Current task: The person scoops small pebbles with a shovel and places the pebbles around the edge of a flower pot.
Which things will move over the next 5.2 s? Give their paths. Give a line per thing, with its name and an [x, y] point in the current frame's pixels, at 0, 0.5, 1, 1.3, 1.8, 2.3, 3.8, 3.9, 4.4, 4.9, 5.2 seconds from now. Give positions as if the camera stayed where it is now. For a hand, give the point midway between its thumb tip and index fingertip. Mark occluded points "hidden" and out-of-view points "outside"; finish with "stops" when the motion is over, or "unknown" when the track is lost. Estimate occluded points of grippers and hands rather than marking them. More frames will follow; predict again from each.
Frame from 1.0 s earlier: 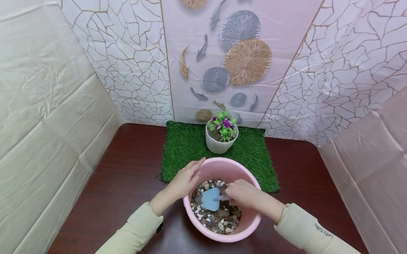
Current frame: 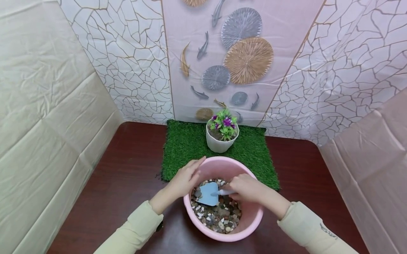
light blue plastic shovel: [214, 193] [214, 193] [215, 193] [216, 194] [223, 193] [228, 190] [240, 160] [239, 159] [237, 150] [233, 148] [230, 149]
scoop of gray pebbles: [198, 193] [197, 194] [197, 194] [198, 195] [204, 193] [208, 188] [219, 154] [218, 153] [219, 144] [216, 141] [213, 143]
right hand: [231, 193] [232, 193] [232, 192] [235, 193] [242, 192] [249, 189] [258, 163] [257, 161] [253, 154] [247, 151] [244, 152]

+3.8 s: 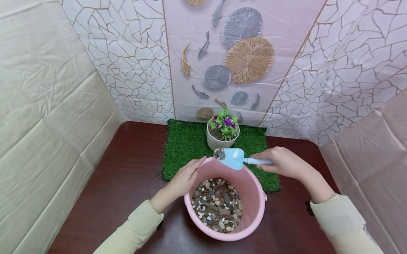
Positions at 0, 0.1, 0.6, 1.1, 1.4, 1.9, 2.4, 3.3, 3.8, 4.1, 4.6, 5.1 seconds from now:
light blue plastic shovel: [240, 159] [240, 159] [238, 150] [233, 147] [230, 148] [232, 147] [235, 146] [234, 145] [234, 144] [235, 144] [234, 141] [233, 140]
scoop of gray pebbles: [219, 154] [219, 152] [219, 144] [217, 141] [214, 142] [217, 140] [219, 139] [219, 137] stops
right hand: [258, 162] [258, 161] [253, 154] [247, 151] [244, 152] [245, 151] [247, 150] [245, 149] [245, 149] [245, 148] [245, 145] [245, 144]

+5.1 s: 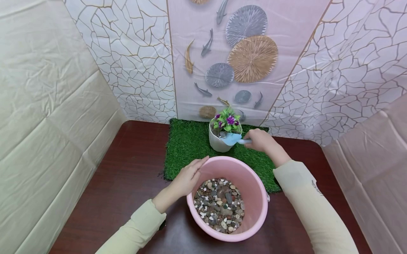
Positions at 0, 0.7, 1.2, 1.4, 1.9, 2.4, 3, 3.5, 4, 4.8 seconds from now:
light blue plastic shovel: [236, 140] [235, 138] [235, 138] [235, 138] [235, 138] [235, 137] [237, 135] [237, 135] [242, 140] [252, 154]
right hand: [247, 144] [245, 142] [246, 141] [246, 141] [246, 140] [249, 140] [251, 137] [253, 136] [255, 142] [270, 160]

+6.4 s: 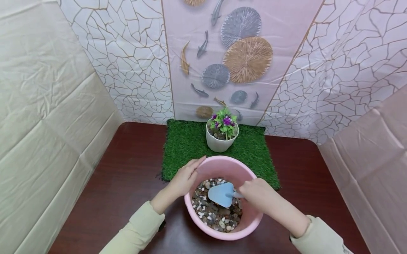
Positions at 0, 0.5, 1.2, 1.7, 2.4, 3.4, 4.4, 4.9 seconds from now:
light blue plastic shovel: [226, 195] [222, 203] [221, 202] [220, 204] [214, 193] [218, 196] [215, 200] [213, 198]
right hand: [247, 196] [244, 201] [240, 198] [242, 200] [232, 191] [239, 191] [236, 196] [233, 197]

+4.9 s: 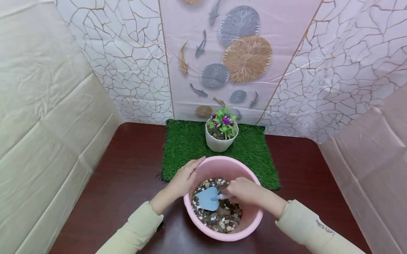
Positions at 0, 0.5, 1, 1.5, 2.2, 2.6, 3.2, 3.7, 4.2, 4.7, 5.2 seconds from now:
light blue plastic shovel: [213, 198] [213, 196] [216, 194] [221, 192] [232, 181] [236, 174] [241, 164] [242, 157] [244, 151] [242, 149] [239, 146]
scoop of white and brown pebbles: [196, 200] [196, 200] [195, 197] [198, 194] [209, 181] [214, 172] [219, 160] [220, 152] [223, 146] [224, 143] [222, 140]
right hand: [233, 198] [232, 193] [233, 193] [240, 191] [254, 183] [255, 176] [259, 167] [258, 161] [259, 155] [258, 153] [254, 150]

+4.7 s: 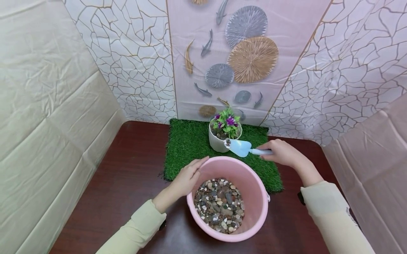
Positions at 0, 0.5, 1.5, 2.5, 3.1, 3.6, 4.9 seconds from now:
light blue plastic shovel: [246, 150] [243, 147] [241, 143] [238, 138] [236, 137] [237, 136] [242, 142]
scoop of white and brown pebbles: [228, 143] [226, 140] [225, 136] [222, 136] stops
right hand: [262, 154] [258, 151] [254, 147] [251, 143] [249, 137] [251, 138] [256, 145]

